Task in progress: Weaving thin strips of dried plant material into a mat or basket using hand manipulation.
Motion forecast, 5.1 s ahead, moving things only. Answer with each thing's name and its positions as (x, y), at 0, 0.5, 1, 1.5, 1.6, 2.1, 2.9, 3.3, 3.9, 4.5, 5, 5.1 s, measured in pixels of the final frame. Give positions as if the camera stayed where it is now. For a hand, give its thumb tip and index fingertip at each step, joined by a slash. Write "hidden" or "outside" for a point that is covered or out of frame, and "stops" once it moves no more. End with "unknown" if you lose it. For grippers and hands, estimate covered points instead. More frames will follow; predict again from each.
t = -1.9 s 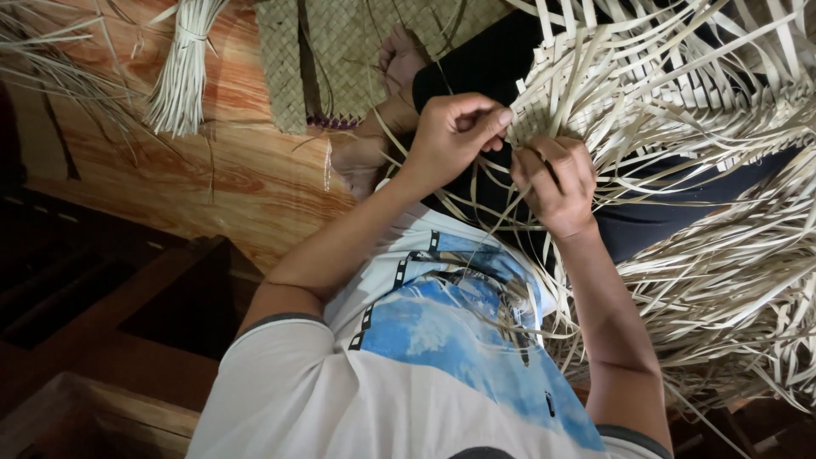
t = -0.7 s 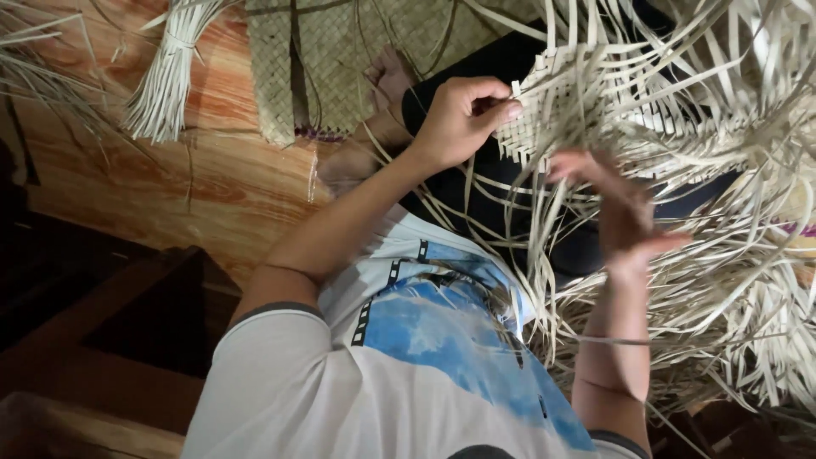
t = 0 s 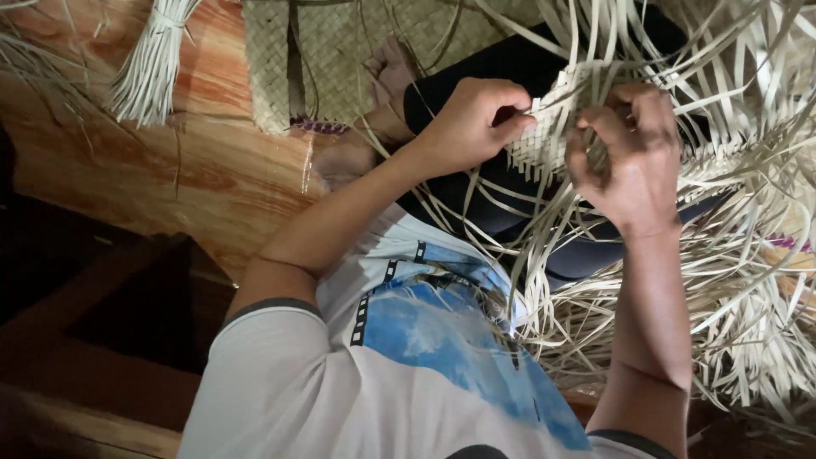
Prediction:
partly woven straw mat with loose strips: (618, 128) (616, 126) (618, 129) (616, 129) (616, 128) (618, 135) (619, 148) (630, 157) (631, 161) stops
left hand: (530, 125)/(521, 121) (538, 112)/(521, 123) (535, 112)/(514, 130) (537, 112)/(513, 129) (538, 112)/(513, 131) (549, 116)/(526, 134) (587, 113)/(593, 103) (596, 118)/(607, 103) (597, 109)/(597, 105) (594, 117)/(595, 115) (591, 115)/(590, 115) (586, 113)/(588, 115)
right hand: (570, 127)/(585, 120) (554, 132)/(566, 95) (550, 137)/(553, 115) (554, 148)/(558, 124) (555, 147)/(559, 124) (585, 146)/(587, 126) (622, 128)/(624, 119) (612, 123)/(627, 125) (596, 134)/(616, 127) (600, 133)/(606, 130) (598, 148)/(607, 153) (597, 155)/(599, 157)

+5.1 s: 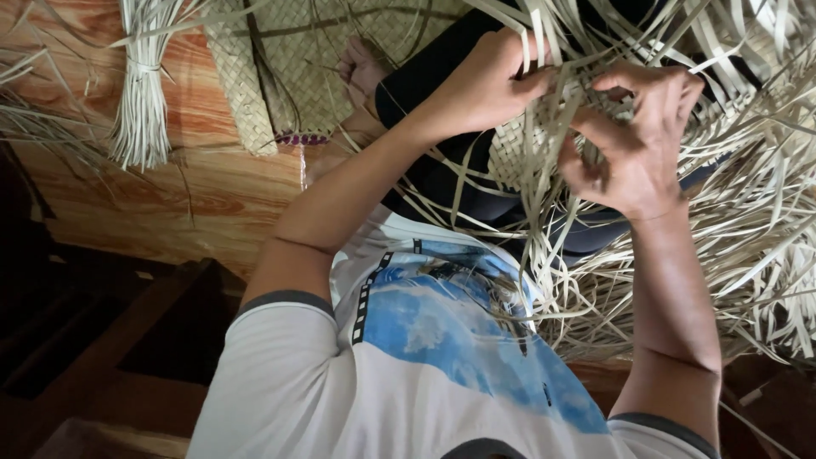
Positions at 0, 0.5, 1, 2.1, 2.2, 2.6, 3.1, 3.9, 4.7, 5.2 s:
partly woven straw mat with loose strips: (602, 125) (599, 123) (602, 120) (625, 116) (625, 117) (621, 110) (616, 108) (626, 111) stops
left hand: (542, 80)/(543, 82) (547, 79)/(535, 84) (542, 78)/(544, 80) (519, 113)/(504, 120) (522, 114)/(505, 120) (520, 106)/(506, 111) (527, 108)/(522, 110) (518, 162)/(512, 151) (505, 131)/(509, 144) (510, 143)/(507, 148)
right hand: (566, 121)/(569, 123) (538, 125)/(543, 117) (538, 128)/(552, 118) (544, 135)/(548, 133) (548, 131)/(551, 131) (551, 132)/(537, 129) (521, 140)/(555, 129) (532, 170)/(538, 189) (527, 171)/(532, 182) (520, 171)/(525, 182)

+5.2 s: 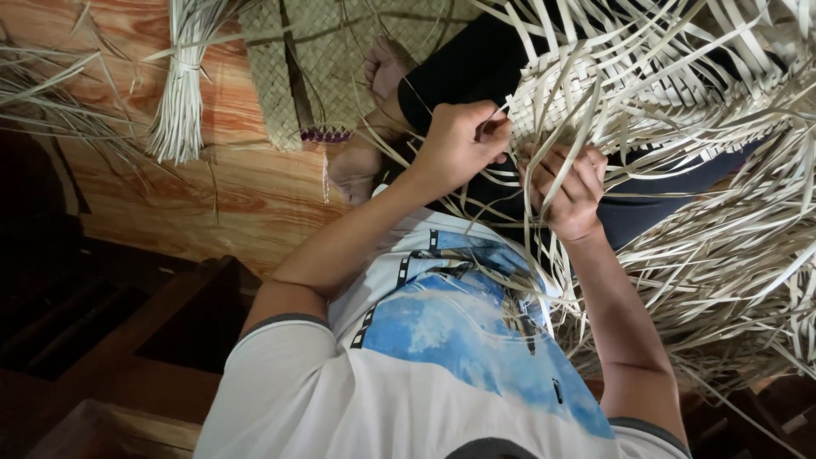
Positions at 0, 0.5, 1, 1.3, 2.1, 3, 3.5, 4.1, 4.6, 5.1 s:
partly woven straw mat with loose strips: (617, 97) (622, 96) (623, 95) (627, 93) (613, 88) (589, 94) (585, 90) (589, 92) (598, 94) (599, 93)
left hand: (510, 129)/(507, 134) (506, 128)/(514, 122) (507, 120)/(513, 116) (513, 126)/(517, 112) (506, 102)/(503, 112) (492, 118)/(488, 103) (505, 114)/(501, 87) (498, 107)/(502, 89) (530, 100)/(518, 81) (533, 95)/(521, 74)
right hand: (520, 157)/(525, 167) (521, 156)/(524, 165) (523, 159)/(524, 166) (520, 158)/(522, 162) (533, 152)/(534, 160) (559, 143)/(547, 129) (527, 84)/(541, 68) (536, 81)/(545, 77) (617, 81)/(614, 59) (567, 71)/(576, 68)

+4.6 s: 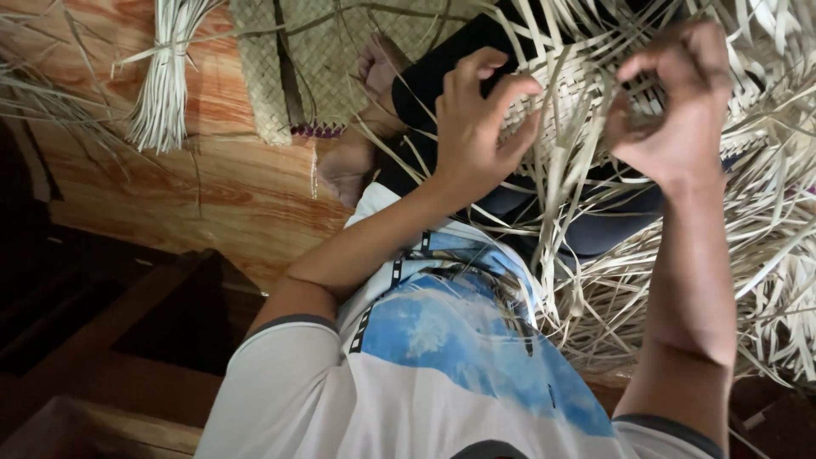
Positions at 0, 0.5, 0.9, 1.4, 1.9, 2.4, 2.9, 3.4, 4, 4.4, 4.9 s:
partly woven straw mat with loose strips: (609, 107) (609, 105) (607, 103) (601, 104) (603, 99) (607, 102) (608, 108) (600, 107) (603, 107) (614, 101) (624, 61)
left hand: (543, 109)/(532, 88) (544, 103)/(534, 81) (546, 98)/(538, 76) (542, 88)/(537, 71) (543, 88)/(533, 71) (553, 103)/(538, 78) (541, 123)/(518, 95) (520, 124)/(505, 91) (517, 108)/(520, 83) (517, 97)/(517, 68) (551, 41)/(560, 20)
right hand: (627, 95)/(627, 73) (578, 81)/(588, 78) (566, 65)/(575, 62) (548, 63)/(573, 60) (558, 78)/(567, 63) (560, 83)/(565, 77) (531, 112)/(554, 90) (557, 109)/(564, 104) (522, 105)/(555, 102) (540, 109)/(544, 92) (560, 53)/(579, 23)

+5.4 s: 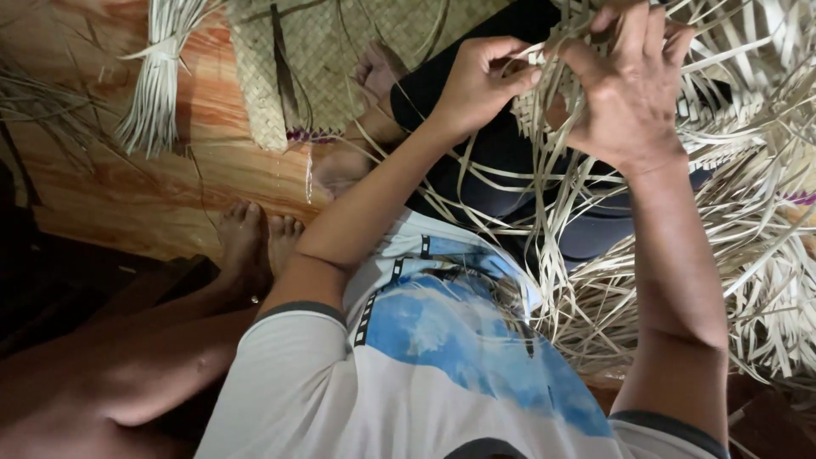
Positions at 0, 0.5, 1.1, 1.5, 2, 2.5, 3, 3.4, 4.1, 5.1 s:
partly woven straw mat with loose strips: (615, 89) (619, 92) (611, 89) (611, 86) (608, 94) (615, 101) (617, 108) (612, 104) (613, 108) (614, 111)
left hand: (537, 79)/(542, 67) (545, 66)/(546, 67) (557, 49)/(552, 58) (565, 50)/(563, 38) (552, 65)/(545, 60) (544, 65)/(543, 69) (529, 109)/(530, 81) (526, 112)/(530, 88) (537, 104)/(534, 76) (543, 103)/(529, 68)
right hand: (556, 81)/(563, 47) (561, 87)/(568, 56) (575, 85)/(586, 43) (585, 66)/(592, 40) (584, 72)/(592, 37) (575, 70)/(580, 57) (604, 65)/(567, 60) (592, 77)/(565, 64) (579, 89)/(573, 57) (581, 91)/(567, 63)

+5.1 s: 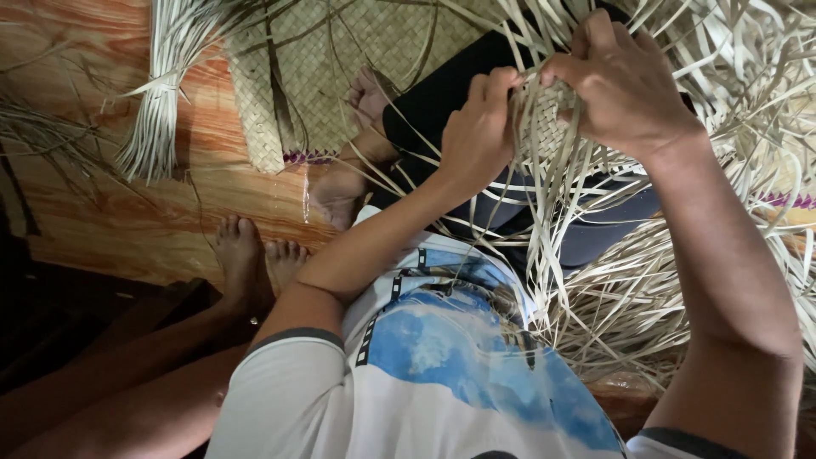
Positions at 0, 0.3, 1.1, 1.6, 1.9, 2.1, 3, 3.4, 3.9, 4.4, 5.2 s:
partly woven straw mat with loose strips: (597, 117) (595, 119) (594, 117) (596, 116) (597, 116) (596, 118) (596, 118) (599, 117) (599, 120) (604, 117) (618, 119)
left hand: (527, 111)/(512, 78) (513, 117)/(514, 89) (509, 107)/(513, 76) (544, 107)/(509, 84) (530, 124)/(508, 78) (532, 117)/(508, 77) (524, 85)/(517, 41) (525, 90)/(517, 41) (522, 70)/(504, 26) (524, 67)/(503, 21) (527, 112)/(531, 66)
right hand: (564, 99)/(549, 72) (567, 95)/(543, 73) (567, 101)/(540, 66) (564, 99)/(550, 66) (565, 98)/(547, 68) (570, 90)/(550, 73) (556, 89)/(577, 46) (572, 86)/(572, 50) (567, 88)/(560, 45) (569, 83)/(585, 34) (563, 209)/(563, 190)

